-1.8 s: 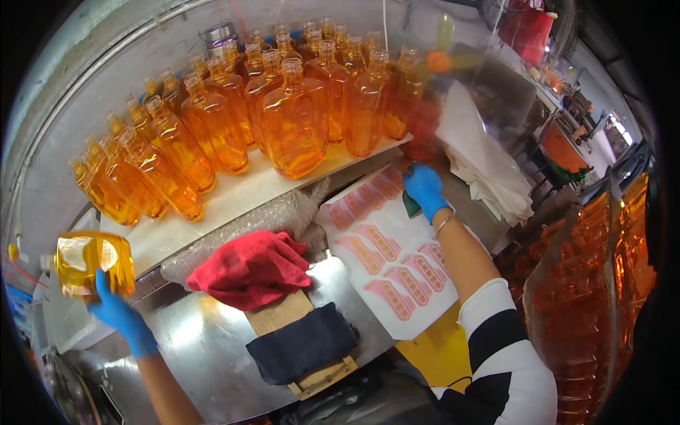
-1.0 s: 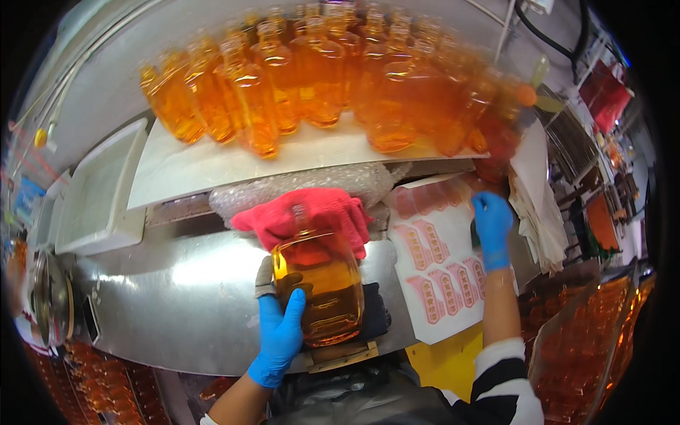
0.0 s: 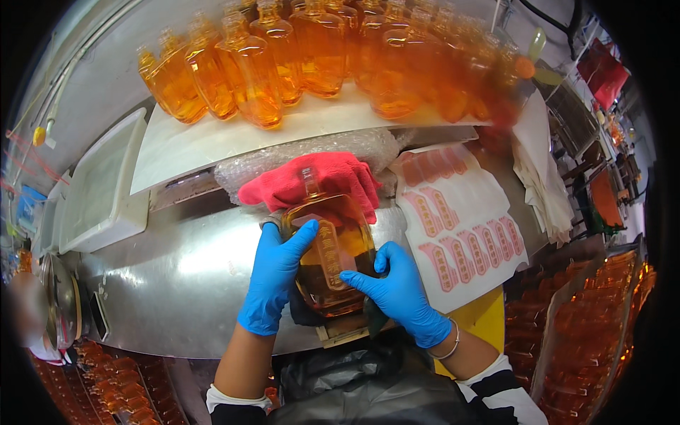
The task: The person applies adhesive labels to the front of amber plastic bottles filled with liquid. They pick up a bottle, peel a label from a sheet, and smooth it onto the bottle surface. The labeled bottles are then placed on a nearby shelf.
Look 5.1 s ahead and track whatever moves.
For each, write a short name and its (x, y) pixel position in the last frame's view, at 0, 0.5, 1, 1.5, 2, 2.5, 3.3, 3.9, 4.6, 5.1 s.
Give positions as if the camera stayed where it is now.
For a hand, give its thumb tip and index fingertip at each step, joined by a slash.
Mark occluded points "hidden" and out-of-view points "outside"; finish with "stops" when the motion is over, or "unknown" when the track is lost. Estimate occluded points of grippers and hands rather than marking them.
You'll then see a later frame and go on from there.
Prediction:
amber bottle: (330, 253) (329, 252) (328, 252) (327, 250) (329, 251) (330, 251) (324, 266) outside hidden hidden
amber bottle: (252, 76) (252, 76) (252, 76) (252, 76) (252, 76) (252, 76) (252, 76) (252, 76) (252, 76) (248, 91)
dark green scraper: (374, 316) (380, 318) (382, 316) (390, 306) (380, 302) (346, 261) (427, 264) (402, 218) (401, 186) (290, 105)
left hand: (314, 224)/(299, 215) (306, 218)/(298, 213) (319, 233)/(299, 214) (314, 228)/(297, 222) (333, 277)/(298, 245) (339, 286)/(291, 243) (315, 206)/(300, 186) outside (282, 386)/(280, 387) (213, 391)/(201, 385)
right hand: (347, 276)/(381, 270) (350, 275)/(378, 273) (351, 275)/(378, 273) (355, 264)/(380, 269) (349, 259)/(383, 266) (348, 266)/(346, 258) (435, 259)/(432, 242) (416, 203)/(394, 198) (375, 124)/(380, 143) (226, 57)/(247, 36)

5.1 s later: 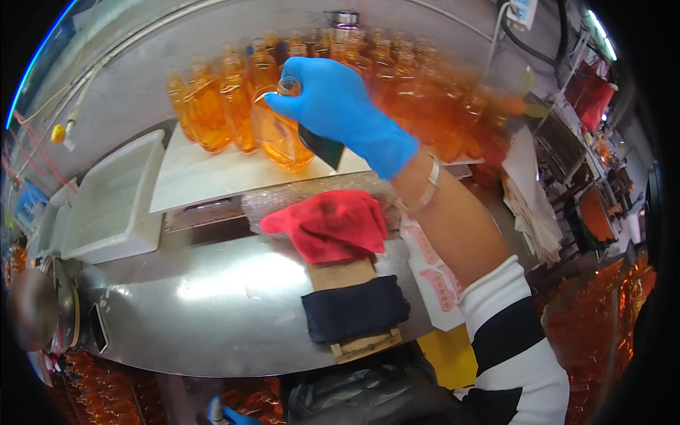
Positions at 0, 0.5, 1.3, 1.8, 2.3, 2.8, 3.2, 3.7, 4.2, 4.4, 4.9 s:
amber bottle: (282, 130) (350, 289) (328, 277) (339, 276) (342, 275) (337, 277) (335, 278) (336, 273) (338, 275) stops
dark green scraper: (321, 147) (444, 246) (479, 226) (470, 253) (433, 291) (386, 330) (387, 332) (411, 298) (397, 325) (400, 315) (359, 278)
pink and gold label: hidden hidden (465, 225) (443, 228) (352, 269) (347, 273) (346, 273) (343, 269) (346, 272) (347, 272) (344, 260)
left hand: (223, 408)/(211, 402) (347, 284)/(309, 234) (319, 267)/(290, 236) (330, 287)/(302, 253) (353, 294)/(306, 257) (332, 247)/(311, 234) (332, 247)/(312, 235) (324, 245)/(310, 240) (323, 243)/(310, 236) (329, 253)/(307, 238) (356, 305)/(310, 268)
right hand: (270, 97)/(286, 80) (420, 208)/(411, 202) (464, 213)/(477, 206) (453, 228)/(449, 224) (349, 243)/(356, 227) (358, 291)/(385, 290) (358, 293)/(386, 290) (394, 257)/(393, 278) (367, 289)/(386, 286) (382, 274)/(387, 280) (352, 280)/(349, 267)

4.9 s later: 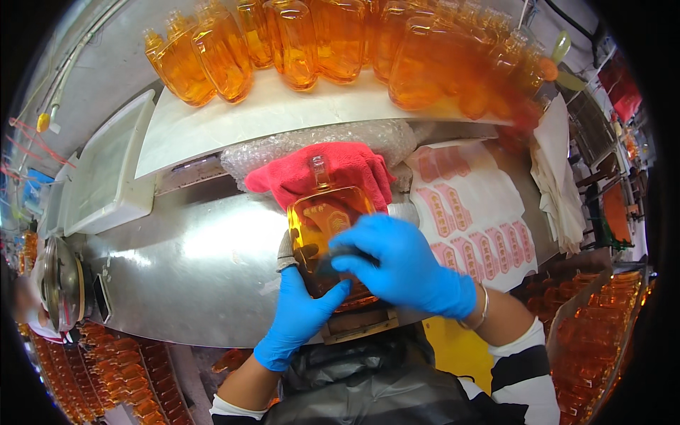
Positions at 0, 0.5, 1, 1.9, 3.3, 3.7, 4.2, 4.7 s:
amber bottle: (336, 244) (337, 243) (141, 375) hidden hidden hidden hidden hidden
amber bottle: (294, 45) (294, 45) (294, 45) (294, 45) (325, 236) (318, 243) (320, 249) (328, 249)
dark green scraper: (348, 255) (375, 304) (449, 236) (403, 91) (438, 206) (478, 241) (502, 207) (480, 229)
pink and gold label: (336, 228) (341, 241) hidden hidden hidden hidden hidden hidden
pink and gold label: (458, 161) (458, 161) hidden hidden hidden (470, 176) (490, 192) (474, 183)
left hand: (348, 283)/(298, 235) (313, 172)/(303, 158) (124, 398)/(99, 376) (237, 343)/(234, 344) (333, 237)/(292, 172) (309, 238)/(281, 196) (302, 240)/(278, 206) (317, 258)/(287, 219)
right hand: (340, 257)/(338, 241) (399, 303)/(388, 293) (468, 226)/(452, 211) (338, 23)/(352, 10) (412, 155)/(404, 139) (479, 200)/(476, 187) (492, 184)/(508, 182) (476, 189)/(475, 184)

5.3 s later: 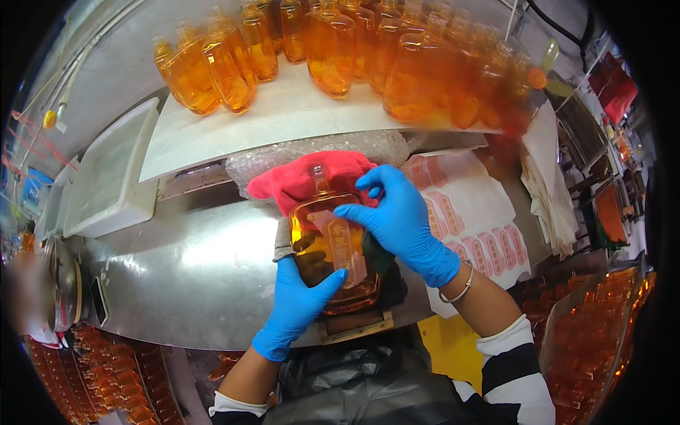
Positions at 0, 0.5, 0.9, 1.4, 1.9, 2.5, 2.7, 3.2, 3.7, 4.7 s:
amber bottle: (334, 251) (337, 252) (337, 252) (336, 249) (336, 250) (336, 250) (335, 250) (335, 249) (342, 248) outside
dark green scraper: (377, 253) (380, 316) (382, 317) (388, 313) (402, 306) (387, 318) (407, 282) (342, 261) (365, 296) (455, 218)
left hand: (337, 270)/(297, 227) (325, 219)/(307, 210) (328, 221)/(308, 208) (323, 216)/(307, 209) (307, 224)/(294, 209) (318, 220)/(297, 202) (333, 257)/(298, 219) (343, 281)/(305, 237) (286, 213)/(281, 184) outside
right hand: (346, 217)/(365, 198) (355, 269)/(387, 269) (357, 270)/(387, 269) (360, 268)/(382, 266) (382, 258)/(391, 267) (359, 274)/(385, 274) (399, 240)/(394, 254) (347, 256)/(343, 244) (382, 304)/(367, 301) (456, 203)/(436, 207)

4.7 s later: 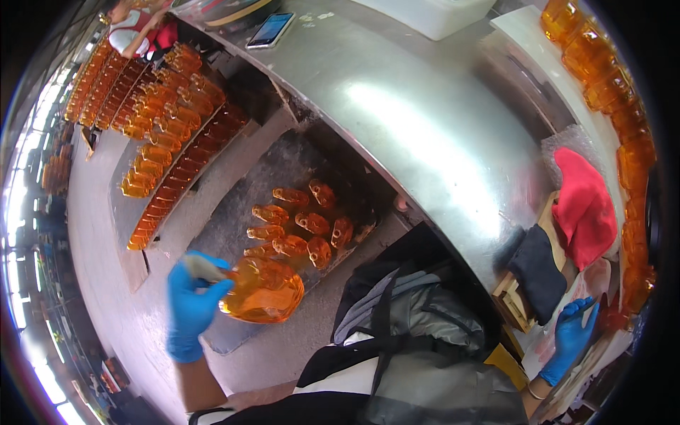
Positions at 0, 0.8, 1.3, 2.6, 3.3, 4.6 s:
amber bottle: hidden (625, 97) (605, 82) (554, 238) (557, 240) (568, 249)
dark green scraper: (588, 313) (620, 270) (624, 104) (559, 320) (569, 341) (537, 315)
pink and gold label: hidden hidden hidden (586, 274) (575, 324) (569, 250)
left hand: (231, 284)/(219, 278) (278, 256)/(273, 255) (353, 167)/(354, 155) (561, 227)/(556, 200) (564, 232)/(557, 203) (586, 230)/(573, 204)
right hand: (595, 307)/(591, 296) (640, 230)/(633, 227) unknown

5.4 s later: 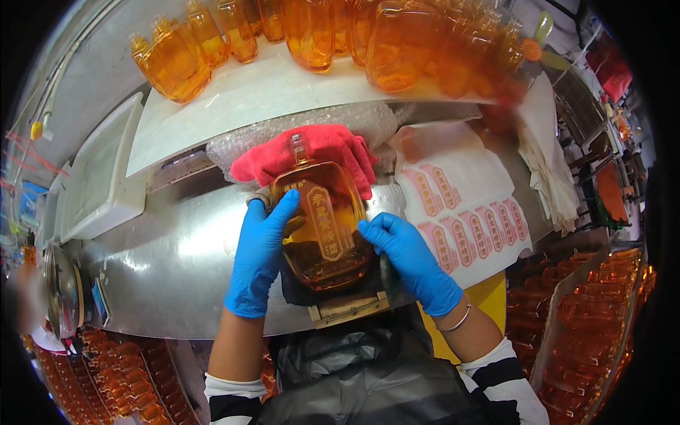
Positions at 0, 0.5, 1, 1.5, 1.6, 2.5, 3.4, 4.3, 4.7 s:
amber bottle: (323, 224) (322, 224) (321, 225) (319, 225) (321, 225) (294, 258) (230, 417) hidden hidden
amber bottle: (399, 46) (399, 46) (399, 46) (399, 46) (399, 46) hidden hidden (397, 46) (379, 147)
dark green scraper: (387, 276) (418, 240) (400, 203) (334, 222) (329, 223) (433, 236) (530, 188) (432, 33) (442, 197)
pink and gold label: (324, 222) (325, 221) (324, 222) (318, 208) (319, 207) hidden hidden hidden hidden
left hand: (292, 194)/(285, 190) (276, 239)/(278, 221) (328, 260)/(283, 212) (335, 257)/(282, 216) (335, 257)/(282, 216) (281, 207)/(268, 192) outside (166, 422)/(165, 422) (345, 259)/(282, 197)
right hand: (359, 228)/(371, 240) (426, 194)/(405, 210) (415, 181)/(398, 180) (337, 220)/(332, 207) (327, 223)/(323, 206) (444, 226)/(439, 217) (535, 178)/(525, 173) outside (387, 96)/(413, 84)

